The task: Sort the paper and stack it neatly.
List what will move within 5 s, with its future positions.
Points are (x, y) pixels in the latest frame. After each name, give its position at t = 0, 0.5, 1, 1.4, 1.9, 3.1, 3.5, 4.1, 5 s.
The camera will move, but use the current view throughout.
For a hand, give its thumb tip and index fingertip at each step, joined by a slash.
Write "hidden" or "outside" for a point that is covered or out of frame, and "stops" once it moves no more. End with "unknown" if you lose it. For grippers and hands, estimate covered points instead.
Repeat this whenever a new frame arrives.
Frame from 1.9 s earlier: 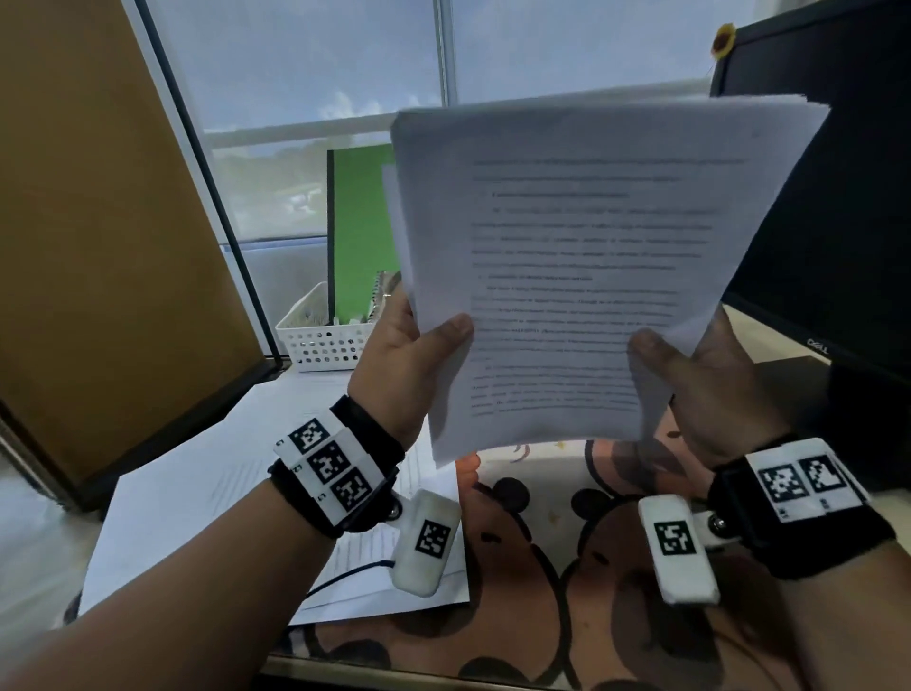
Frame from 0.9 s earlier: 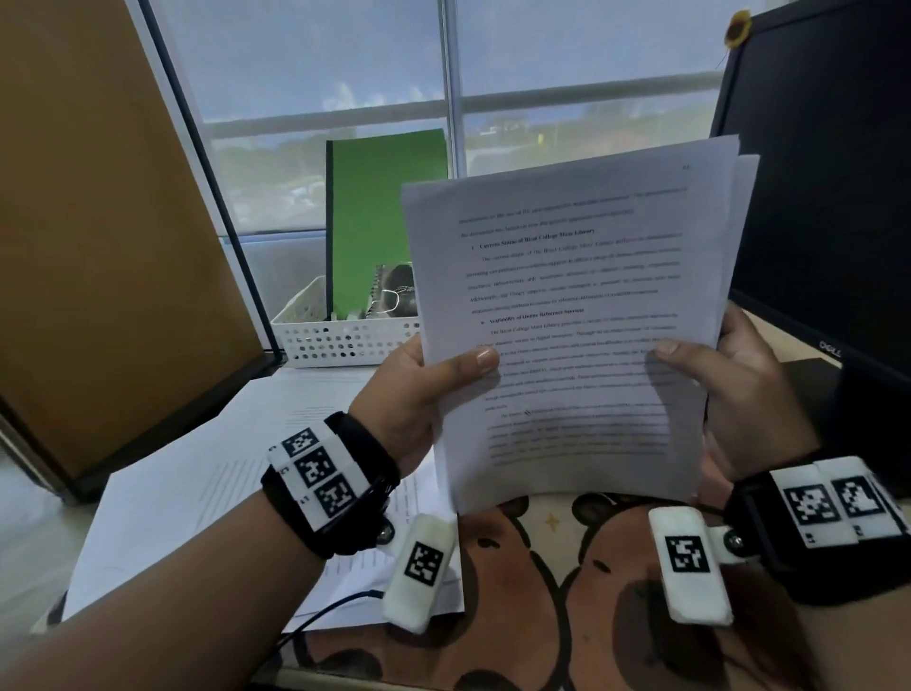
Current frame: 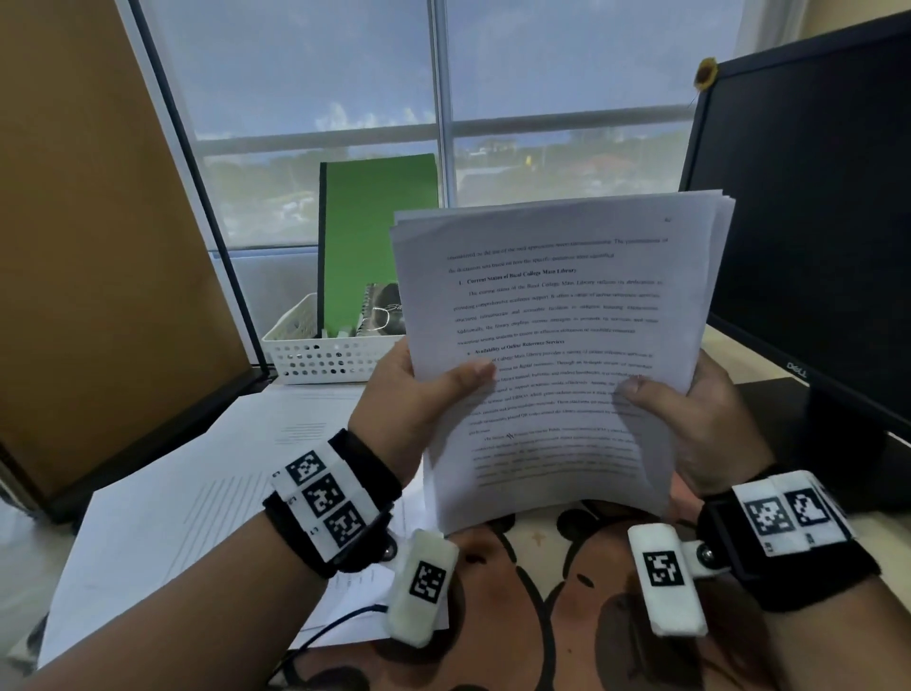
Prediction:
stack of printed pages: (555, 363) (565, 348) (563, 353) (574, 352) (563, 345) (570, 374) (566, 375) (572, 367) (607, 296)
printed sheet with dense text: (228, 506) (228, 506) (228, 506) (228, 506) (228, 506) (228, 506) (228, 506) (228, 506) (300, 510)
left hand: (487, 366)/(479, 336) (461, 389)/(466, 348) (473, 388)/(468, 345) (470, 381)/(463, 343) (480, 372)/(468, 342) (470, 401)/(460, 378) (466, 427)/(471, 388) (487, 432)/(494, 395) (334, 436)/(326, 426)
right hand: (622, 386)/(614, 351) (636, 377)/(630, 338) (636, 381)/(624, 341) (647, 365)/(634, 342) (632, 362)/(647, 326) (647, 399)/(678, 362) (625, 410)/(646, 371) (633, 393)/(632, 361) (633, 351)/(620, 322)

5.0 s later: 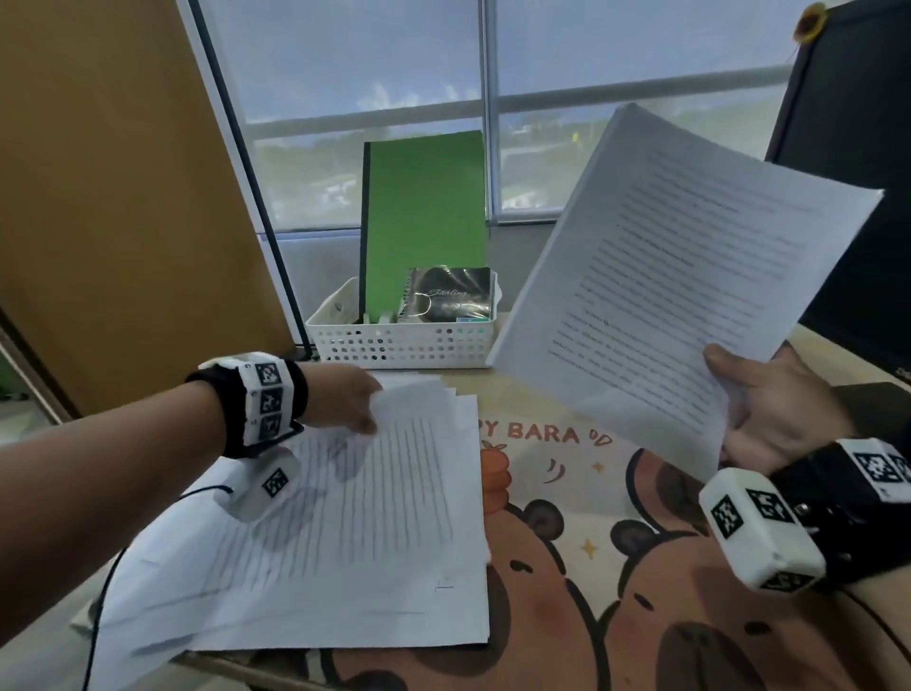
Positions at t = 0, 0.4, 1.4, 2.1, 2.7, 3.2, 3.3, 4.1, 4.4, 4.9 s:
stack of printed pages: (676, 285) (665, 290) (652, 294) (642, 297) (599, 318) (623, 270) (622, 293) (600, 357) (587, 356) (607, 366)
printed sheet with dense text: (342, 499) (327, 437) (349, 513) (389, 375) hidden hidden hidden hidden hidden hidden
left hand: (375, 425)/(368, 414) (347, 372)/(347, 363) (328, 456)/(299, 446) (374, 354)/(365, 329) (522, 328)/(499, 290) (528, 293)/(510, 249) (535, 294)/(510, 254) (472, 378)/(462, 346) (505, 365)/(472, 315) (481, 317)/(459, 267)
right hand: (705, 347)/(690, 314) (701, 346)/(684, 309) (689, 353)/(678, 317) (680, 359)/(671, 320) (658, 365)/(660, 322) (728, 314)/(744, 256) (696, 332)/(738, 264) (702, 405)/(702, 363) (654, 367)/(665, 307) (759, 225)/outside

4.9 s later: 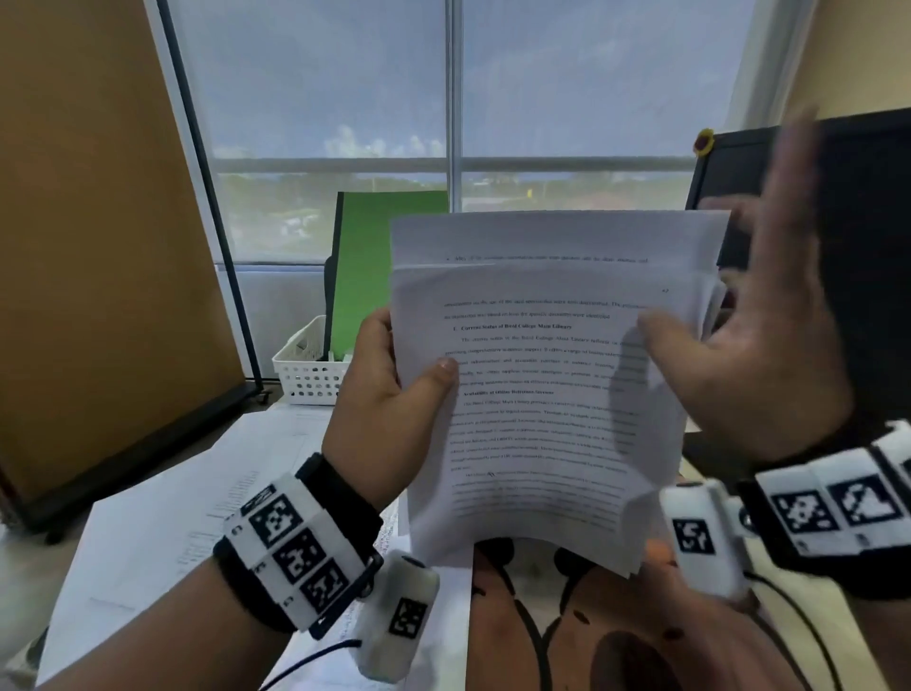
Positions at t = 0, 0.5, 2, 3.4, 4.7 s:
stack of printed pages: (548, 406) (544, 412) (526, 401) (529, 388) (602, 354)
sheet with AACR2 heading: (399, 549) (399, 549) (399, 549) (399, 549) (348, 551)
left hand: (448, 363)/(430, 320) (451, 413)/(441, 377) (433, 448)/(441, 411) (440, 459)/(459, 422) (348, 512)/(292, 443)
right hand: (654, 304)/(783, 123) (676, 340)/(714, 262) (595, 425)/(613, 397) (603, 431)/(600, 399) (647, 400)/(648, 367)

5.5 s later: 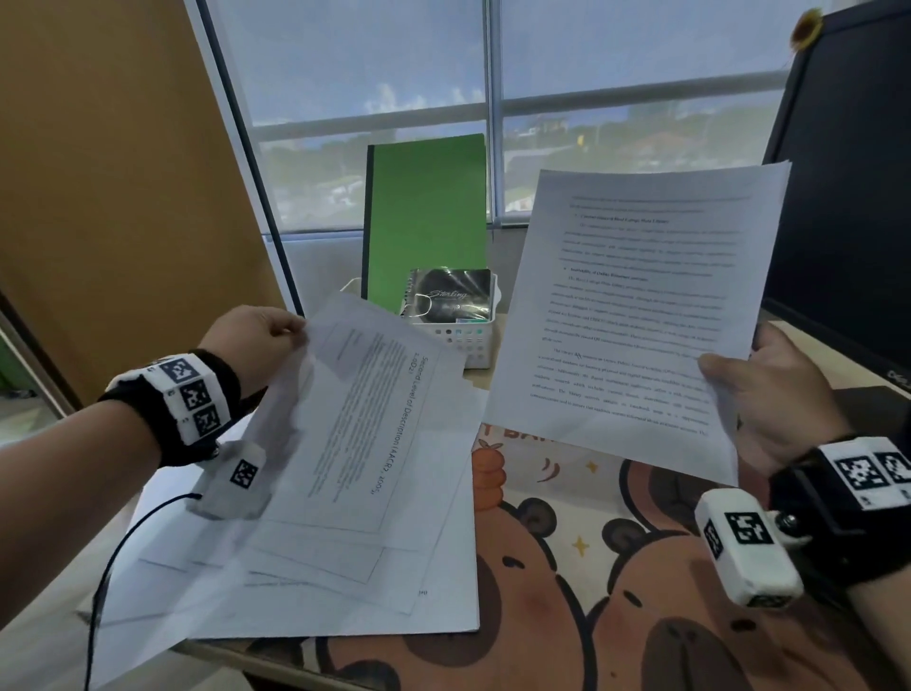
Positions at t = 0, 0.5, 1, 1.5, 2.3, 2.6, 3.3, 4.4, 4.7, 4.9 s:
stack of printed pages: (638, 316) (641, 311) (644, 309) (647, 310) (601, 317) (613, 294) (594, 336) (620, 345) stops
sheet with AACR2 heading: (349, 435) (327, 341) (355, 498) (354, 491) hidden hidden hidden hidden hidden hidden
left hand: (300, 334)/(312, 337) (230, 264)/(240, 264) (317, 427)/(310, 423) (339, 421)/(330, 406) (522, 278)/(502, 287) (526, 308)/(510, 263) (510, 374)/(500, 338) (529, 344)/(508, 298) (529, 368)/(517, 332) (525, 390)/(517, 355)
right hand: (700, 364)/(696, 332) (704, 363)/(702, 323) (706, 359)/(705, 317) (707, 359)/(707, 320) (673, 362)/(666, 323) (686, 341)/(687, 307) (679, 345)/(727, 301) (753, 238)/(761, 91) (756, 235)/(787, 116) (699, 372)/(703, 333)

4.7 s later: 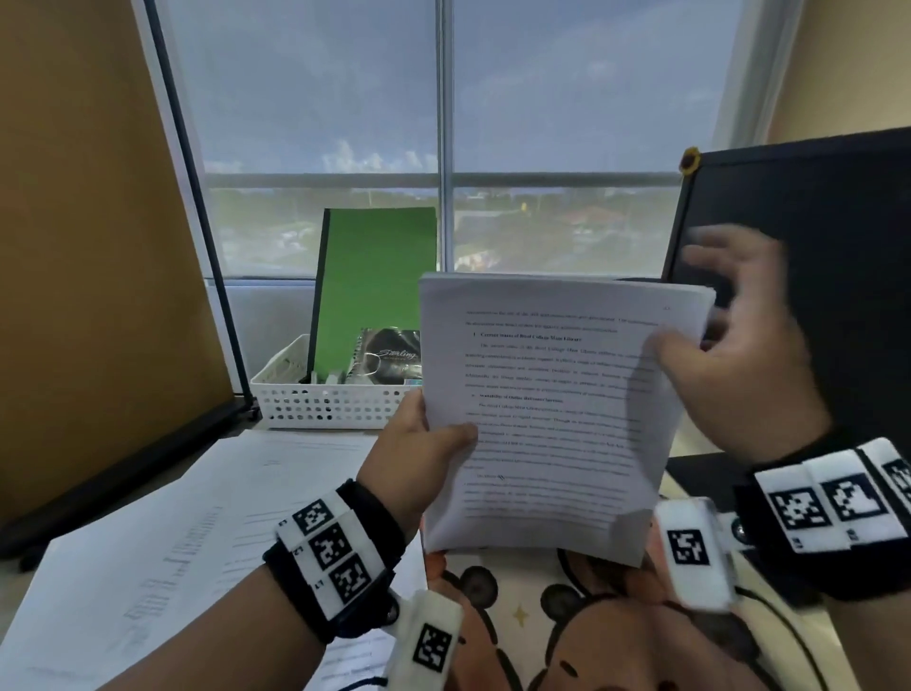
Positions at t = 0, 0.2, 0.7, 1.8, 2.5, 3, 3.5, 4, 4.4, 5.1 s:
stack of printed pages: (551, 416) (552, 415) (563, 423) (589, 350) (553, 419) (567, 402) (563, 392) (561, 393) (555, 389) (534, 411)
printed sheet with paragraphs: (256, 549) (256, 549) (256, 549) (256, 549) (289, 593) (258, 388) (354, 398) hidden hidden hidden
left hand: (473, 438)/(463, 401) (469, 458)/(462, 422) (462, 462)/(463, 415) (261, 456)/(246, 466) (230, 559)/(199, 549) (217, 338)/(227, 340) (321, 368)/(340, 357) (484, 415)/(478, 367) (465, 433)/(469, 394) (459, 469)/(453, 435)
right hand: (657, 333)/(671, 246) (622, 442)/(623, 407) (639, 461)/(632, 428) (624, 396)/(618, 376) (597, 449)/(590, 417) (606, 441)/(600, 407) (602, 439)/(589, 400) (613, 428)/(606, 396) (625, 403)/(630, 386) (586, 443)/(599, 412)

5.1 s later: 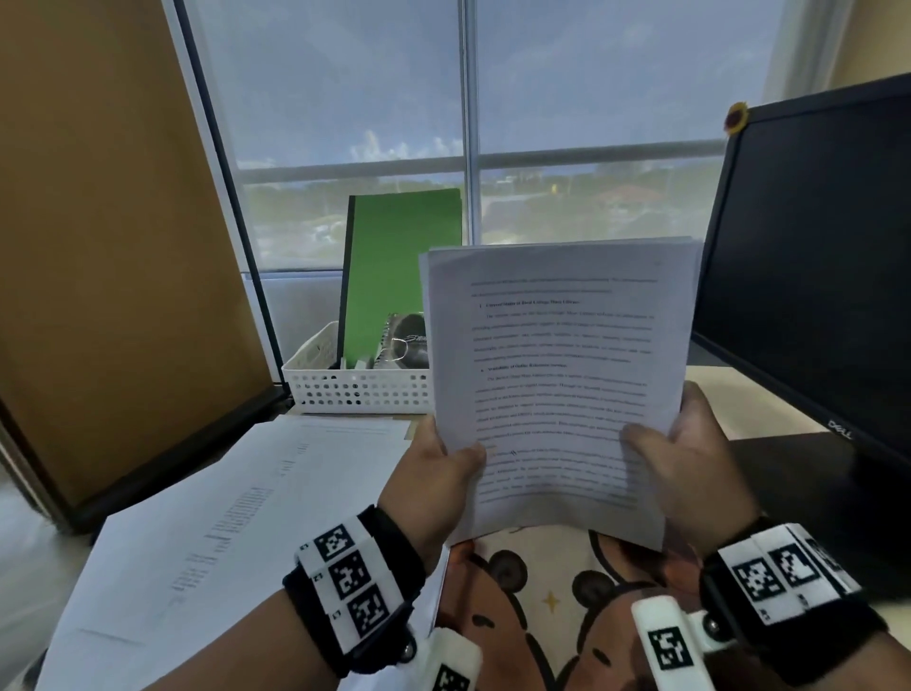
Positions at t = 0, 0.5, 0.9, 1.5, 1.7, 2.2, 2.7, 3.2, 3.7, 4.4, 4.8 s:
stack of printed pages: (562, 392) (566, 382) (565, 386) (571, 376) (566, 386) (588, 375) (624, 361) (624, 361) (625, 357) (590, 366) (587, 355)
blank white sheet: (413, 613) (413, 613) (413, 613) (413, 613) (413, 613) (413, 613) (321, 586) (328, 579) (335, 468) (418, 287) hidden
left hand: (485, 452)/(478, 418) (477, 430)/(467, 396) (488, 450)/(492, 422) (478, 420)/(472, 388) (472, 476)/(492, 440) (429, 447)/(425, 424) (304, 540)/(252, 528) (311, 541)/(273, 499) (311, 391)/(306, 391) (450, 313)/(470, 333) (493, 374)/(492, 339)
right hand: (619, 425)/(633, 392) (641, 418)/(638, 393) (633, 427)/(625, 397) (636, 423)/(638, 382) (627, 444)/(630, 410) (639, 406)/(648, 377) (658, 414)/(662, 379) (661, 415)/(668, 382) (661, 412)/(662, 375) (638, 409)/(639, 364) (642, 402)/(654, 365)

